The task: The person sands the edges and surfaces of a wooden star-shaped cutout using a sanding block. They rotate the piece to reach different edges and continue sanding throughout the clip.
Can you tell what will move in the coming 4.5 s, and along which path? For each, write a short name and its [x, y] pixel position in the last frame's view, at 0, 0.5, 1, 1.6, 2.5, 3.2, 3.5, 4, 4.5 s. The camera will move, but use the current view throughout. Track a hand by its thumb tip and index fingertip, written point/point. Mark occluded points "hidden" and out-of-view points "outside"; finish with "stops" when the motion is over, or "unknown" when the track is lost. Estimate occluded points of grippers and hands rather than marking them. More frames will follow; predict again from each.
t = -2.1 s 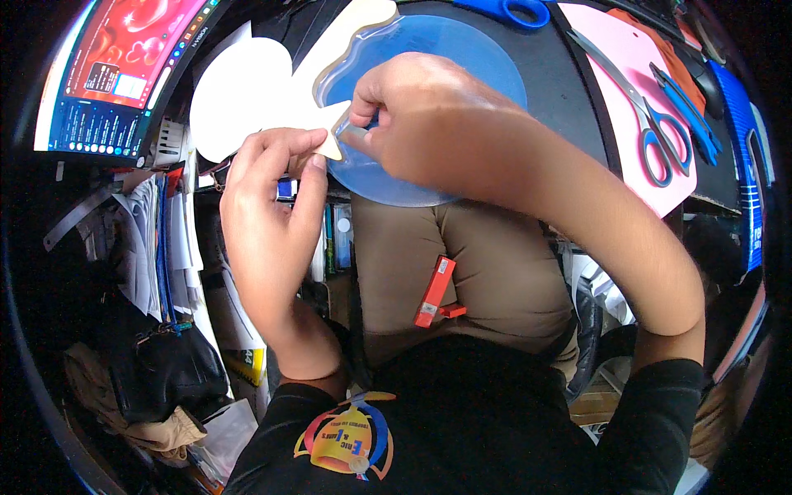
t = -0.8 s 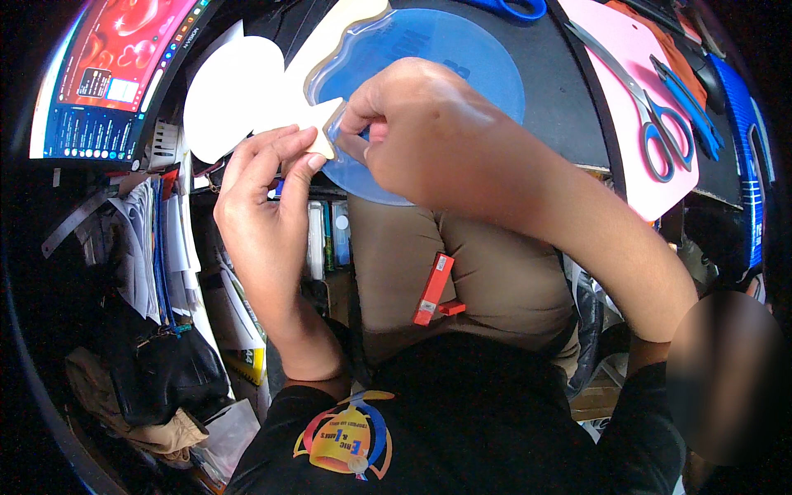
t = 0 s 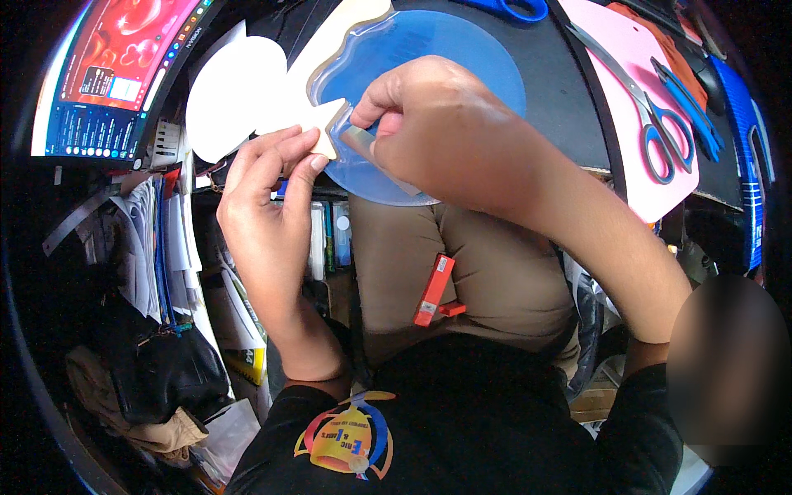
wooden shooting-star cutout: [301, 92] [300, 91] [299, 92] [300, 88] [300, 92] [300, 80] [305, 69] [303, 72] [294, 83]
metal cutter blade: [371, 151] [382, 158] [384, 147] [390, 148] [382, 145] [384, 137] [391, 134] [363, 113] [355, 119]
left hand: [311, 158]/[309, 131] [311, 158]/[311, 133] [309, 155]/[308, 135] [302, 133]/[309, 118] [303, 141]/[306, 123] [316, 120]/[307, 116] [319, 118]/[311, 112] [323, 123]/[319, 114] [323, 124]/[318, 116]
right hand: [385, 146]/[367, 146] [378, 146]/[359, 142] [376, 139]/[356, 128] [374, 134]/[363, 122] [378, 145]/[358, 130] [374, 138]/[365, 125] [388, 126]/[377, 111] [411, 114]/[378, 96] [407, 129]/[365, 106]

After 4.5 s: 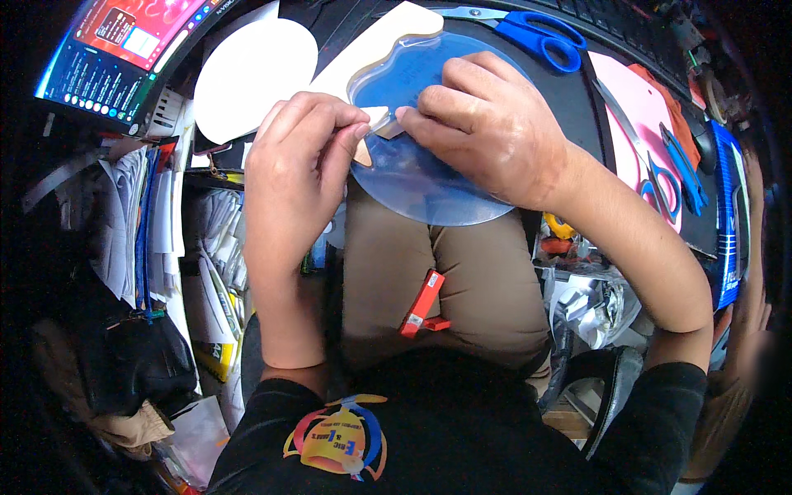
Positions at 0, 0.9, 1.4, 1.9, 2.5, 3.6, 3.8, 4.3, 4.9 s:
wooden shooting-star cutout: [335, 78] [333, 81] [332, 81] [331, 82] [332, 81] [363, 45] [369, 40] [362, 52] [361, 56]
metal cutter blade: [390, 129] [386, 133] [391, 129] [397, 126] [406, 118] [428, 106] [426, 107] [423, 103] [420, 101]
left hand: [355, 127]/[352, 117] [359, 132]/[350, 124] [360, 134]/[351, 125] [359, 135]/[350, 129] [358, 134]/[353, 125] [380, 93]/[370, 88] [380, 84]/[370, 77] [362, 81]/[349, 80] [350, 76]/[338, 74]
right hand: [437, 148]/[404, 118] [435, 165]/[397, 129] [439, 160]/[412, 125] [438, 149]/[418, 121] [447, 143]/[420, 112] [488, 136]/[436, 99] [484, 135]/[433, 100] [475, 132]/[430, 98] [473, 126]/[422, 95]

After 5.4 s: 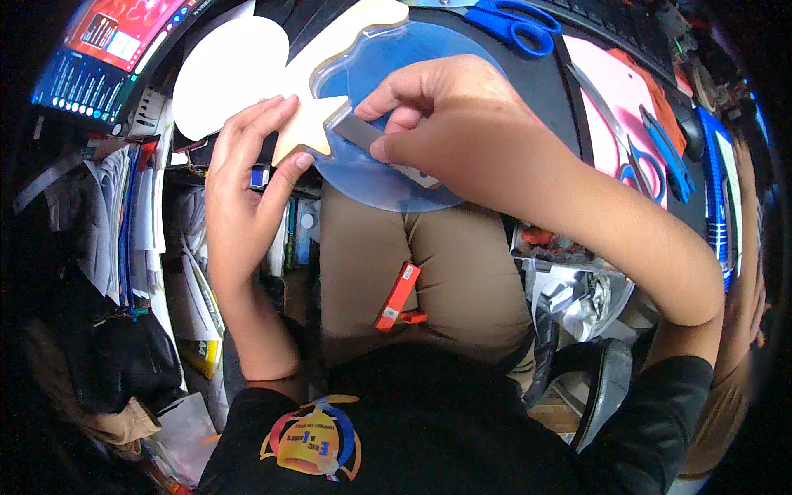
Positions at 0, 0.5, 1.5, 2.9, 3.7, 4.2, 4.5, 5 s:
metal cutter blade: [384, 148] [361, 143] [377, 184] [385, 190] [328, 162] [328, 157] [327, 153] [339, 160]
left hand: [308, 154]/[297, 99] [301, 150]/[293, 106] [302, 148]/[295, 104] [302, 151]/[306, 96] [330, 169]/[311, 92] [330, 160]/[309, 90] [330, 160]/[310, 91] [339, 171]/[310, 91]
right hand: [383, 146]/[365, 116] [360, 146]/[351, 122] [370, 175]/[360, 156] [373, 184]/[369, 158] [380, 207]/[329, 167] [362, 199]/[340, 163] [358, 203]/[342, 159] [369, 205]/[351, 161]

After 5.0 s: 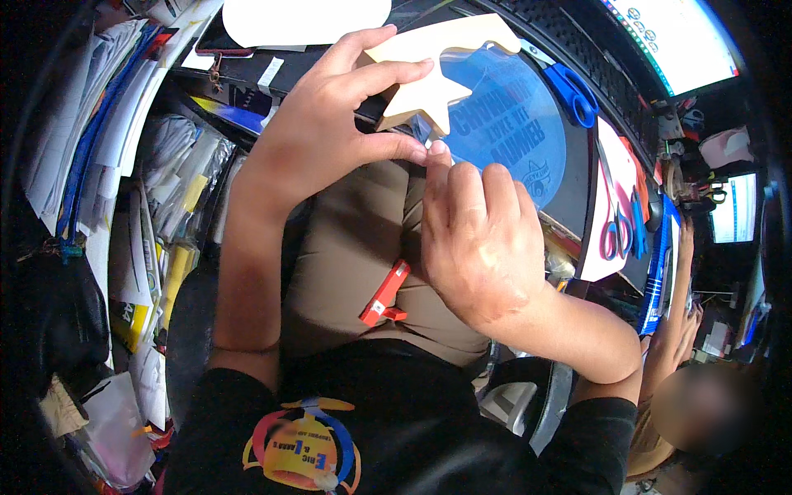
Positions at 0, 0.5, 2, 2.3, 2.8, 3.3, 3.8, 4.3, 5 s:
wooden shooting-star cutout: [421, 59] [419, 63] [420, 71] [421, 75] [420, 74] [420, 68] [452, 88] [454, 85] [456, 82]
metal cutter blade: [428, 141] [435, 148] [476, 163] [476, 163] [483, 163] [613, 175] [535, 186] [527, 178] [513, 181]
round blue acrylic plaque: [499, 121] [499, 121] [499, 121] [499, 121] [499, 121] [494, 131] [515, 123] stops
left hand: [405, 150]/[432, 64] [406, 163]/[434, 66] [408, 169]/[436, 63] [410, 167]/[439, 63] [406, 177]/[432, 66] [399, 135]/[419, 60] [445, 155]/[440, 91] [438, 153]/[435, 92] [436, 148]/[433, 90]
right hand: [438, 194]/[446, 148] [453, 207]/[442, 146] [489, 205]/[467, 152] [504, 207]/[464, 155] [508, 202]/[474, 154] [616, 171]/[592, 131] [535, 169]/[533, 156] [535, 164]/[530, 170] [528, 169]/[520, 167]

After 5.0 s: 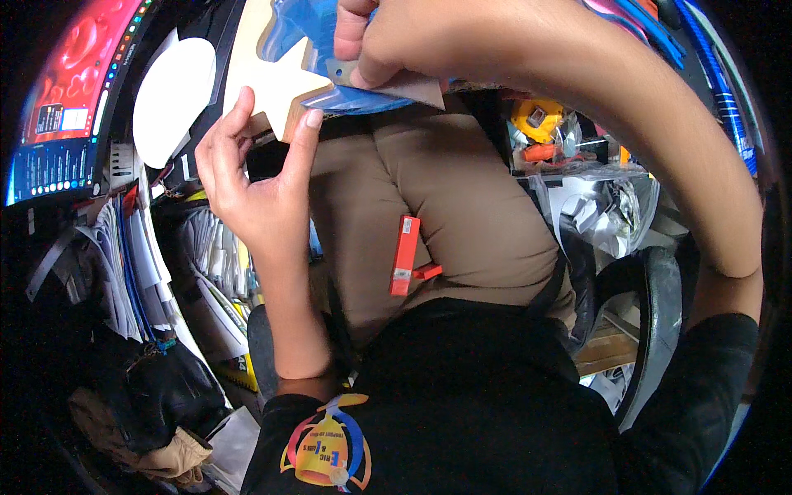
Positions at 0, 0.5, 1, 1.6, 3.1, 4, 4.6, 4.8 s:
wooden shooting-star cutout: [262, 64] [266, 68] [267, 74] [268, 76] [315, 116] stops
metal cutter blade: [387, 84] [385, 102] [378, 111] [390, 103] [443, 109] [436, 117] [430, 129] [471, 121]
left hand: [310, 118]/[250, 91] [320, 113]/[254, 92] [279, 124]/[255, 77] [281, 113]/[271, 47] [366, 133]/[304, 103] [364, 133]/[305, 101] [366, 134]/[305, 101] [359, 134]/[307, 98]
right hand: [384, 60]/[389, 62] [376, 63]/[384, 77] [351, 83]/[375, 85] [360, 84]/[376, 70] [419, 78]/[429, 69] [421, 89]/[435, 81] [415, 94]/[423, 83] [456, 89]/[457, 90]

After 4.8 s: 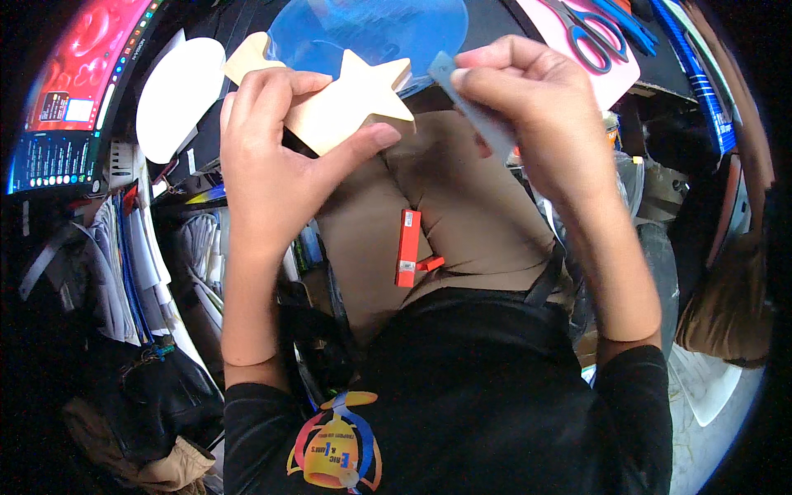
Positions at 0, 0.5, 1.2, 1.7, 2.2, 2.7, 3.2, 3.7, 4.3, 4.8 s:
metal cutter blade: [473, 106] [482, 69] [521, 55] [622, 51] [602, 45] outside outside [563, 42] [569, 35] [569, 35]
red plastic blade case: [407, 247] [407, 247] [407, 247] [407, 247] [412, 250] [415, 226] [466, 226] outside outside [588, 66]
small red case cap: [432, 264] [432, 264] [432, 264] [432, 264] [432, 264] [433, 252] [564, 183] [471, 7] [530, 24] outside
left hand: [370, 121]/[323, 88] [373, 58]/[381, 41] [364, 50]/[377, 37] [506, 158]/[516, 147] [408, 244]/[401, 226] [428, 260]/[420, 245] [540, 203]/[506, 184] outside outside outside
right hand: [460, 77]/[459, 81] [467, 41]/[458, 31] [526, 11]/[506, 13] outside outside outside unknown

